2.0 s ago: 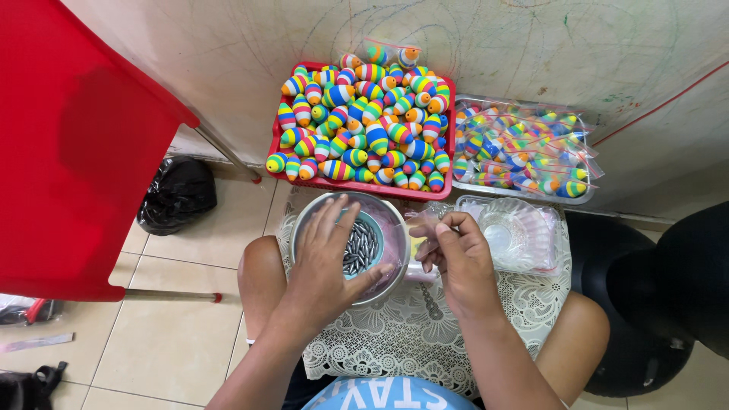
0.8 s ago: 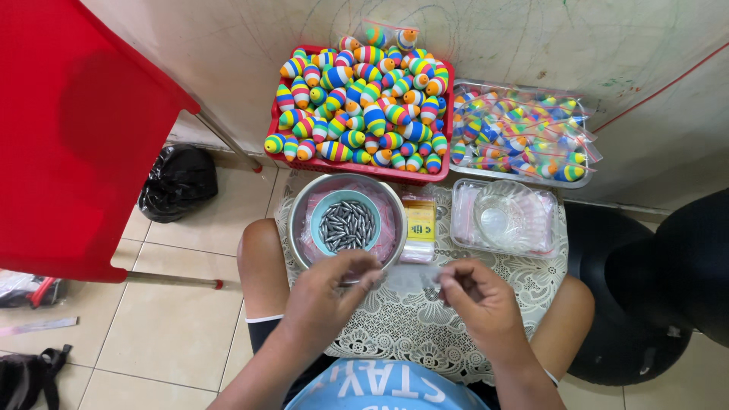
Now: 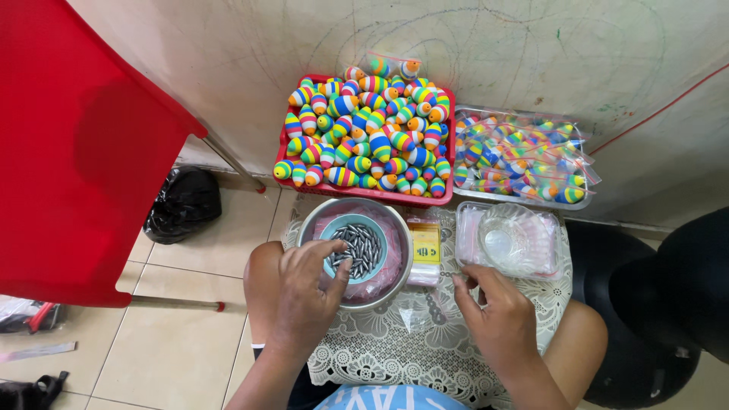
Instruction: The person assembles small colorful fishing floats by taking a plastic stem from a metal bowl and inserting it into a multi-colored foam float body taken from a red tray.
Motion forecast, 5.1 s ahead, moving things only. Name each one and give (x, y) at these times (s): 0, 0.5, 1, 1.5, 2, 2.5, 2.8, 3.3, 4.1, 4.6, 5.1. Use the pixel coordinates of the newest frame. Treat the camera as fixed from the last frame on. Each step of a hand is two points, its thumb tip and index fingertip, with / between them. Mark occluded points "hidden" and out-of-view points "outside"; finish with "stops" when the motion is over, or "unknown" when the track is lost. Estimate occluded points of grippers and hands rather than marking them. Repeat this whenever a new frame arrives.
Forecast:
small clear zip bag: (413, 315) (413, 315) (413, 315) (413, 315) (413, 315) (413, 315) (413, 315) (413, 315) (420, 322) (419, 322) (431, 307)
large striped foam float with wide blue band: (343, 105) (343, 105) (343, 105) (337, 105) (332, 100) (376, 200) (359, 243) (334, 265) (338, 266) (331, 256) (331, 256)
left hand: (347, 264)/(343, 249) (351, 268)/(348, 249) (352, 270)/(348, 250) (351, 270)/(348, 251) (351, 273)/(347, 252) (331, 267)/(327, 249) (338, 269)/(331, 250) (342, 271)/(334, 250) (353, 282)/(349, 260) (369, 300)/(365, 279) (412, 320)/(407, 284)
right hand: (458, 284)/(462, 275) (422, 205)/(428, 200) (357, 106)/(342, 92) (353, 100)/(346, 92) (347, 99)/(337, 87) (381, 216)/(389, 207) (359, 256)/(371, 248) (465, 299)/(470, 294) (439, 309)/(442, 307) (435, 306)/(439, 308) (450, 305)/(450, 305)

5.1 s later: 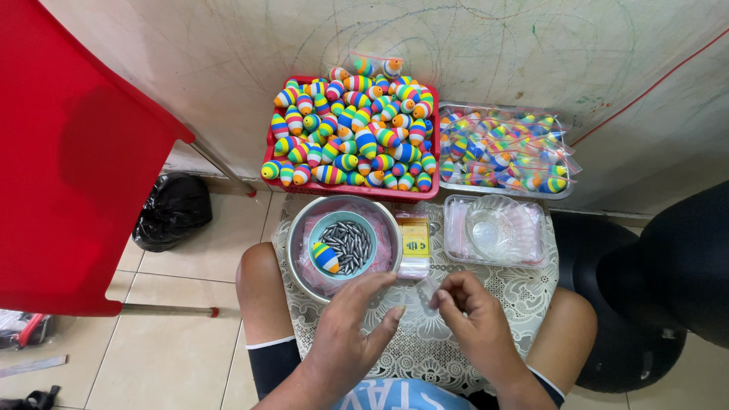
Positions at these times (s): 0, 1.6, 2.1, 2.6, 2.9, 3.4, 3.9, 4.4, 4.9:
small clear zip bag: (419, 297) (394, 276) (378, 264) (378, 265) (378, 268) (375, 257) (381, 242) (368, 261) (286, 243)
left hand: (400, 310)/(395, 276) (417, 292)/(410, 265) (403, 273)/(392, 245) (406, 282)/(389, 246) (402, 281)/(389, 247) (372, 264)/(368, 233) (388, 271)/(365, 234) (386, 268)/(377, 242) (301, 233)/(310, 230)
right hand: (439, 295)/(439, 296) (420, 268)/(422, 288) unknown

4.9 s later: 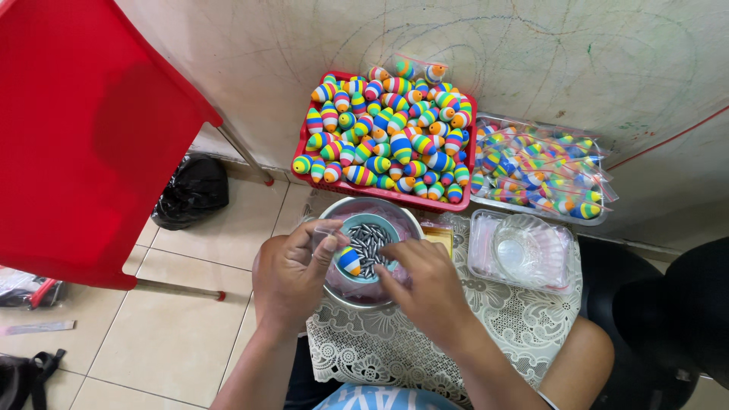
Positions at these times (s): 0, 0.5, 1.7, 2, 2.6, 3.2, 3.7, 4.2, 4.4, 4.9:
small clear zip bag: (322, 243) (323, 244) (404, 282) (404, 283) (393, 277) (408, 290) (402, 280) (402, 276) (402, 276) (402, 271)
large striped foam float with wide blue band: (349, 261) (347, 259) (446, 243) (446, 244) (450, 250) (458, 249) (442, 263) (430, 272) (428, 274) (405, 272)
left hand: (336, 233)/(342, 231) (339, 251)/(333, 221) (426, 302)/(419, 256) (427, 304)/(419, 256) (415, 289)/(401, 246) (429, 309)/(422, 255) (422, 293)/(410, 254) (422, 289)/(415, 253) (425, 289)/(419, 254) (417, 291)/(390, 225)
right hand: (374, 267)/(378, 254) (331, 263)/(339, 244) (453, 248)/(460, 229) (453, 250)/(460, 230) (457, 262)/(472, 234) (465, 258)/(478, 235) (446, 276)/(462, 252) (417, 286)/(440, 262) (414, 285)/(438, 269) (424, 279)/(420, 283)

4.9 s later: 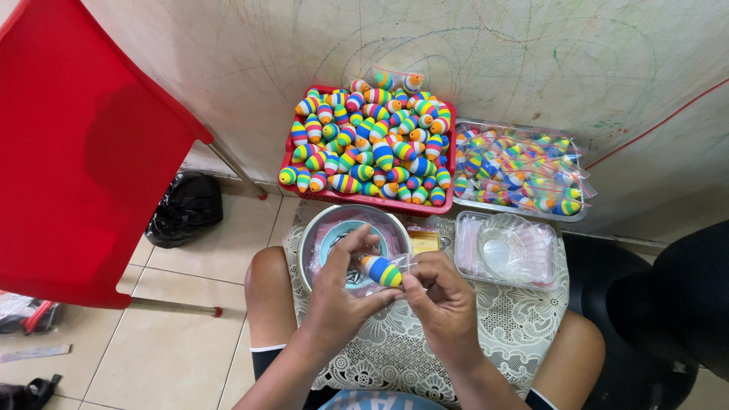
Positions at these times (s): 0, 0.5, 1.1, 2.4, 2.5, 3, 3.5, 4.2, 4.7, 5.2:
small clear zip bag: (385, 272) (379, 271) (392, 284) (400, 304) (400, 304) (398, 302) (394, 297) (395, 295) (447, 232) (485, 169)
large striped foam float with wide blue band: (382, 271) (372, 269) (396, 289) (403, 311) (403, 311) (399, 307) (393, 299) (396, 298) (446, 232) (485, 169)
left hand: (401, 291)/(371, 229) (393, 285)/(384, 252) (404, 280)/(402, 268) (409, 296)/(406, 297) (409, 296)/(405, 297) (405, 293)/(404, 295) (392, 283)/(391, 285) (397, 290)/(394, 290) (396, 293)/(390, 265) (390, 297)/(389, 275)
right hand: (406, 279)/(403, 283) (401, 285)/(393, 286) (411, 288)/(412, 286) (409, 303)/(409, 304) (409, 301)/(409, 304) (408, 301)/(409, 304) (408, 301)/(411, 307) (404, 302)/(407, 302) (468, 237)/(462, 226) (491, 165)/(487, 166)

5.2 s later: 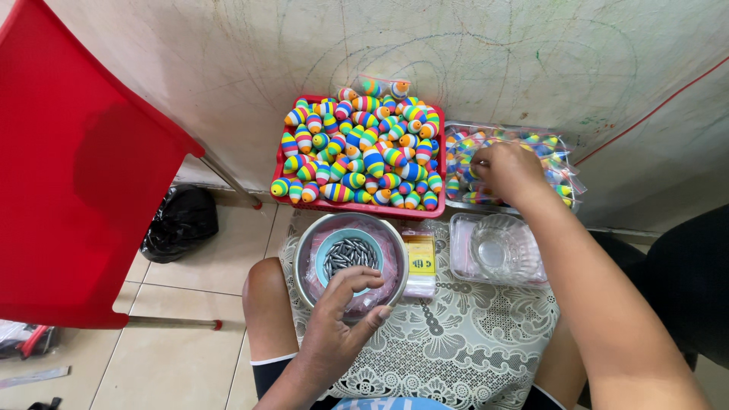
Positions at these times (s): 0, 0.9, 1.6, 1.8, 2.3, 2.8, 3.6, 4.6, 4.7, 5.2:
small clear zip bag: (476, 171) (456, 188) hidden hidden hidden hidden hidden hidden hidden hidden
left hand: (386, 307)/(384, 284) (388, 306)/(387, 286) (385, 306)/(385, 286) (385, 307)/(386, 287) (384, 302)/(384, 284) (384, 304)/(385, 286) (344, 288)/(345, 276) (324, 275)/(324, 269) (321, 273)/(321, 268) (313, 270)/(314, 265)
right hand: (482, 167)/(477, 168) (462, 194)/(453, 200) (453, 194)/(454, 196) (462, 190)/(455, 191) (554, 184)/(532, 169) (536, 200)/(513, 189) (479, 227)/(459, 219) (428, 226)/(423, 215) (423, 223)/(419, 214) (379, 196)/(380, 190)

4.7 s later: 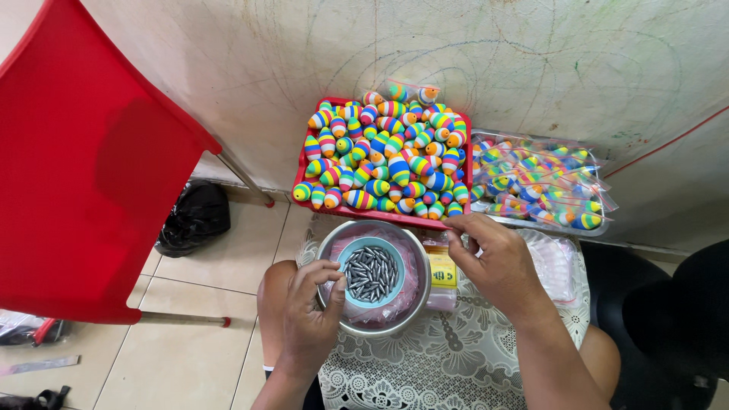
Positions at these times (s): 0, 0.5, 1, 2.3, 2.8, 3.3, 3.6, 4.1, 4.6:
small rainbow-striped foam float: hidden hidden hidden hidden (455, 129) (458, 124) (470, 178) (392, 264) (388, 262)
right hand: (449, 238)/(446, 227) (405, 208)/(406, 201) (346, 211)/(346, 173) (420, 163)/(421, 146) (442, 147)/(448, 129) (462, 134)/(468, 124) (471, 190)/(476, 175) (397, 273)/(397, 261) (392, 270)/(393, 257)

